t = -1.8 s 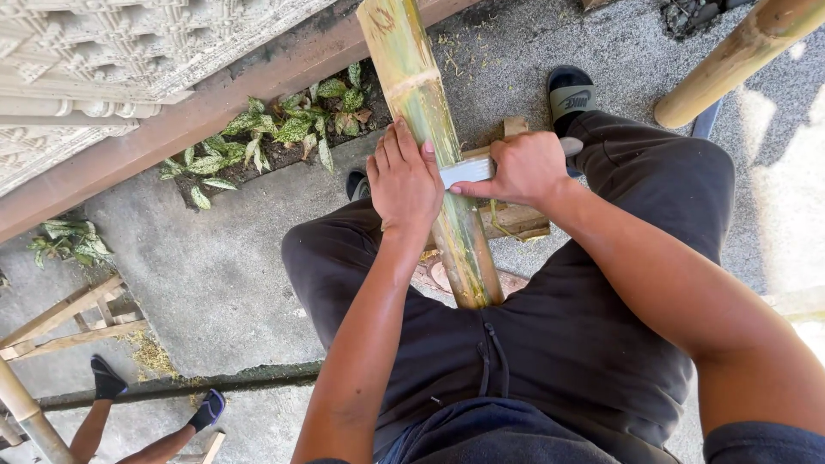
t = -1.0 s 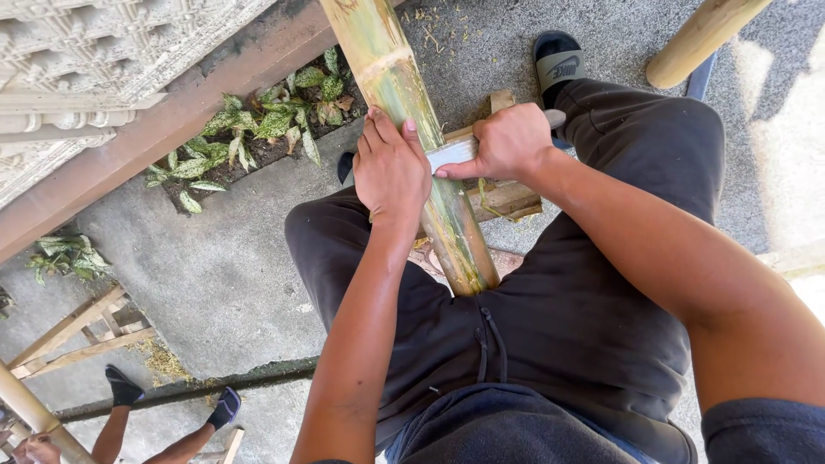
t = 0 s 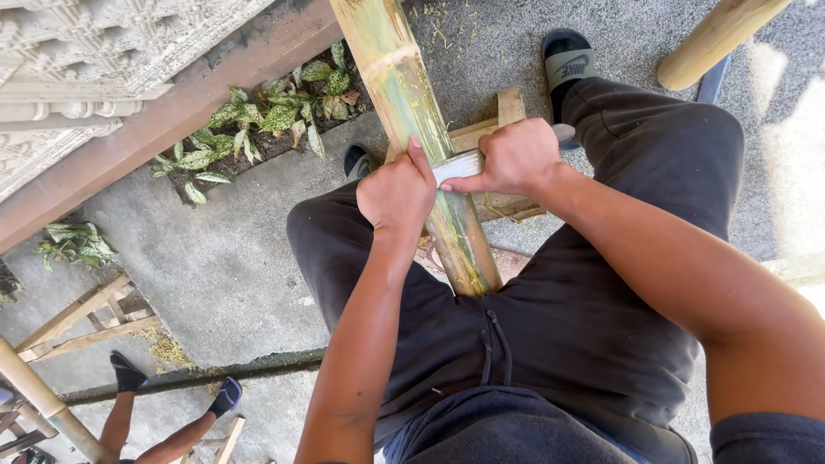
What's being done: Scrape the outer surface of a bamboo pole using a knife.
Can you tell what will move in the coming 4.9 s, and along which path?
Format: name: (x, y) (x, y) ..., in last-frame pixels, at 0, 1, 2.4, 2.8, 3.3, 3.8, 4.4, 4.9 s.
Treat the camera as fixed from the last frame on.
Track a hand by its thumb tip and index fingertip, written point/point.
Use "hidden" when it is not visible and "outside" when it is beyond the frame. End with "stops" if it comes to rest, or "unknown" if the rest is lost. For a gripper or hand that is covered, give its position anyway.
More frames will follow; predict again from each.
knife with steel blade and brown handle: (473, 162) (464, 135) (443, 57) (439, 59) (467, 153) (444, 86) (443, 79) (429, 60)
left hand: (415, 142)/(410, 175) (403, 112)/(406, 157) (376, 29)/(378, 85) (371, 11)/(369, 69) (407, 123)/(403, 166) (376, 58)/(381, 108) (381, 59)/(382, 106) (362, 6)/(361, 59)
right hand: (448, 194)/(504, 163) (437, 167)/(497, 140) (417, 93)/(472, 64) (406, 83)/(468, 68) (441, 179)/(494, 155) (417, 117)/(482, 91) (416, 115)/(480, 95) (396, 84)/(458, 72)

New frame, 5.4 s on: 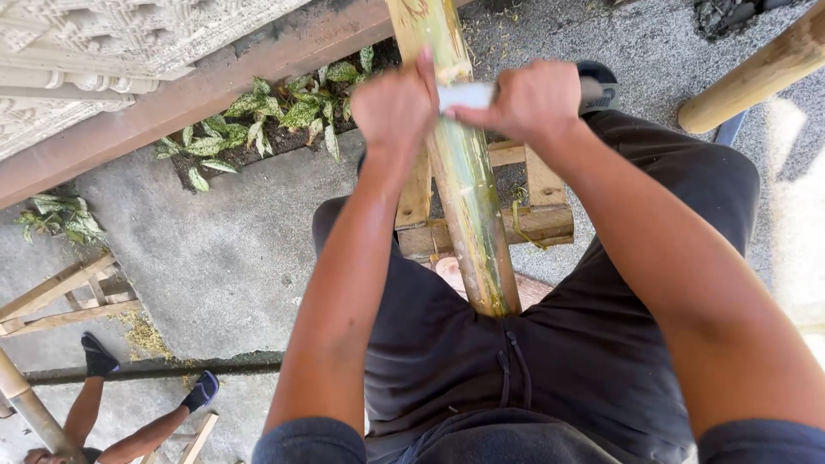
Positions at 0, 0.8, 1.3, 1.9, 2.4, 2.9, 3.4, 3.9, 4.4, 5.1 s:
knife with steel blade and brown handle: (485, 95) (519, 223) (508, 183) (508, 163) (510, 158) (507, 172) (509, 180) (495, 125) (512, 162) (497, 113)
left hand: (424, 52)/(414, 97) (467, 198)/(455, 222) (452, 149)/(442, 183) (449, 128)/(441, 163) (451, 127)/(442, 162) (450, 139)/(441, 172) (452, 146)/(443, 180) (434, 85)/(427, 131) (454, 128)/(442, 164) (438, 65)/(431, 112)
right hand: (450, 118)/(512, 105) (489, 247)/(544, 228) (477, 207)/(536, 187) (478, 189)/(538, 171) (478, 189)/(539, 173) (476, 199)/(540, 181) (478, 203)/(540, 188) (463, 154)/(529, 138) (481, 191)/(540, 174) (465, 140)/(527, 123)

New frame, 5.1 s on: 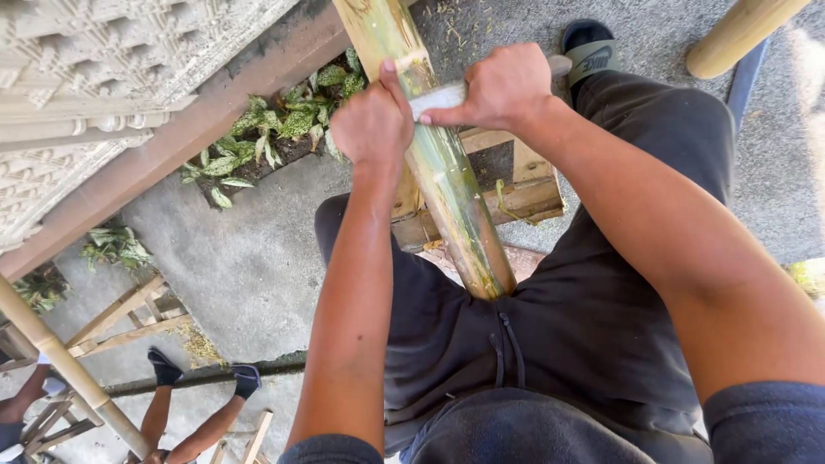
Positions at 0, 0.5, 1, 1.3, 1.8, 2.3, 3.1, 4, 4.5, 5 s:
knife with steel blade and brown handle: (456, 94) (458, 80) (493, 178) (492, 177) (485, 172) (484, 167) (482, 163) (478, 135) (470, 124) (452, 90)
left hand: (386, 55)/(392, 103) (393, 40)/(390, 90) (434, 162)/(430, 187) (427, 159)/(426, 187) (432, 147)/(417, 170) (438, 134)/(387, 125) (438, 124)/(398, 133) (429, 93)/(378, 80) (420, 84)/(377, 77) (402, 48)/(364, 35)
right hand: (427, 126)/(491, 100) (425, 110)/(487, 87) (468, 211)/(529, 181) (467, 211)/(516, 159) (456, 204)/(505, 160) (456, 196)/(509, 164) (454, 190)/(502, 157) (448, 163)/(501, 131) (441, 155)/(498, 123) (424, 119)/(479, 82)

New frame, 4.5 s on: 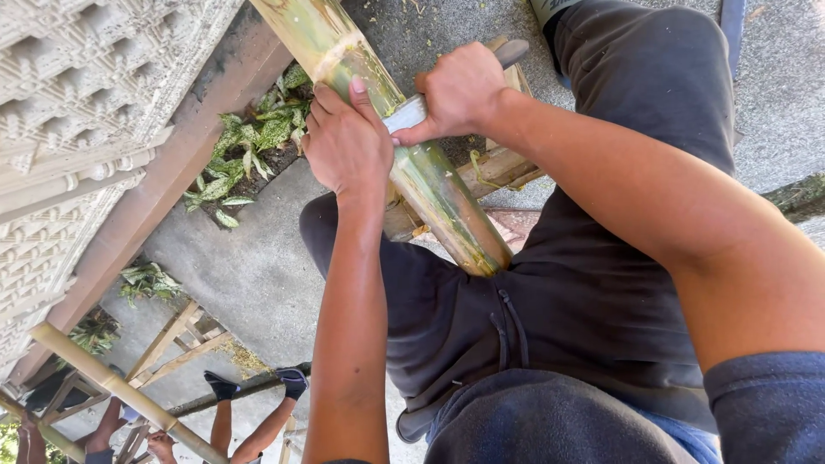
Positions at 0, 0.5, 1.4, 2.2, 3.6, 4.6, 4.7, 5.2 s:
knife with steel blade and brown handle: (416, 110) (392, 81) (440, 134) (416, 113) (418, 118) (418, 110) stops
left hand: (355, 82)/(317, 87) (330, 53)/(296, 51) (382, 113)/(329, 110) (359, 91)/(331, 103) (361, 91)/(312, 86) (363, 82)/(301, 78) (360, 82)/(306, 84) (356, 77)/(315, 84)
right hand: (396, 147)/(446, 103) (372, 116)/(418, 68) (418, 168)/(461, 126) (397, 149)/(445, 107) (396, 150)/(445, 110) (396, 144)/(448, 108) (396, 142)/(446, 104) (393, 138)/(443, 101)

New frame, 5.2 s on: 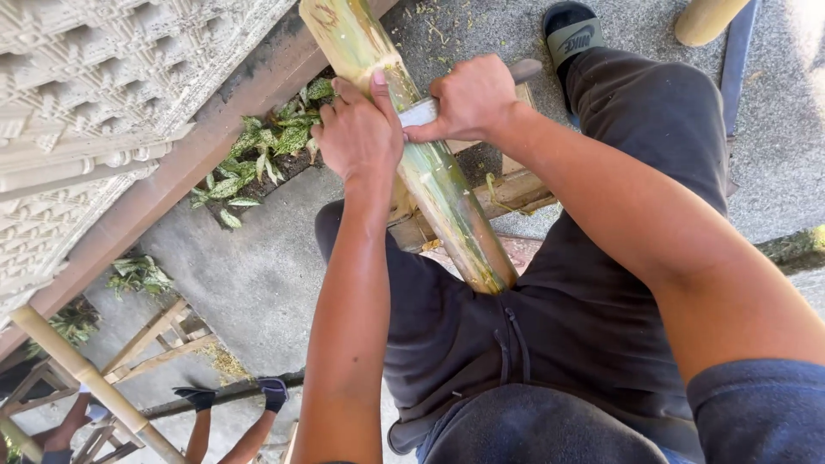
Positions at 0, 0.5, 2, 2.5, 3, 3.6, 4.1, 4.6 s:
knife with steel blade and brown handle: (431, 111) (430, 105) (426, 85) (427, 92) (432, 93) (429, 69) (424, 60) (434, 91)
left hand: (374, 76)/(332, 80) (374, 72)/(337, 82) (368, 46)/(359, 87) (370, 50)/(358, 86) (373, 56)/(362, 92) (369, 28)/(347, 59) (367, 17)/(341, 39) (378, 47)/(328, 51)
right hand: (406, 140)/(456, 108) (408, 137)/(459, 103) (401, 117)/(453, 83) (405, 118)/(455, 83) (409, 124)/(459, 89) (400, 103)/(451, 71) (394, 93)/(447, 68) (407, 120)/(458, 89)

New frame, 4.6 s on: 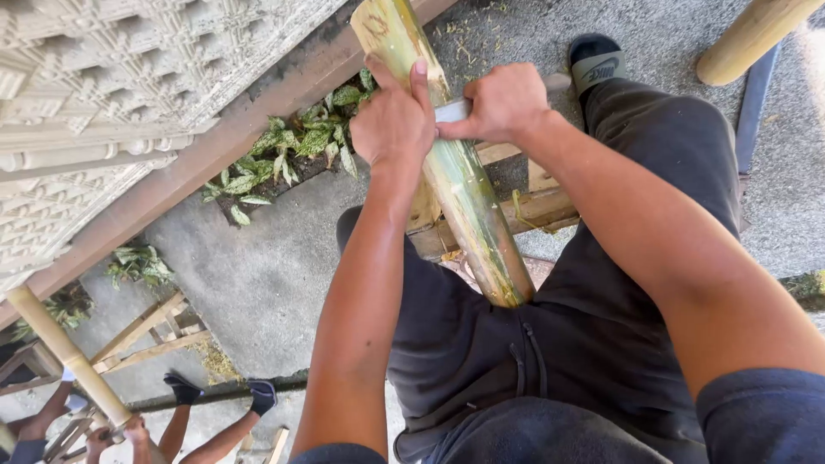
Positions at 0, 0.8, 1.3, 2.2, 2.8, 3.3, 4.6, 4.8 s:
knife with steel blade and brown handle: (462, 111) (463, 106) (467, 96) (466, 87) (464, 101) (474, 100) (480, 156) (504, 196)
left hand: (415, 65)/(368, 63) (418, 65)/(383, 80) (424, 55)/(400, 96) (423, 41)/(397, 82) (423, 46)/(401, 84) (433, 42)/(387, 65) (444, 118)/(382, 103) (473, 179)/(413, 161)
right hand: (433, 135)/(484, 111) (436, 132)/(489, 108) (438, 125)/(489, 106) (436, 116)/(487, 100) (436, 123)/(486, 111) (442, 121)/(491, 110) (456, 176)/(500, 146) (482, 217)/(517, 185)

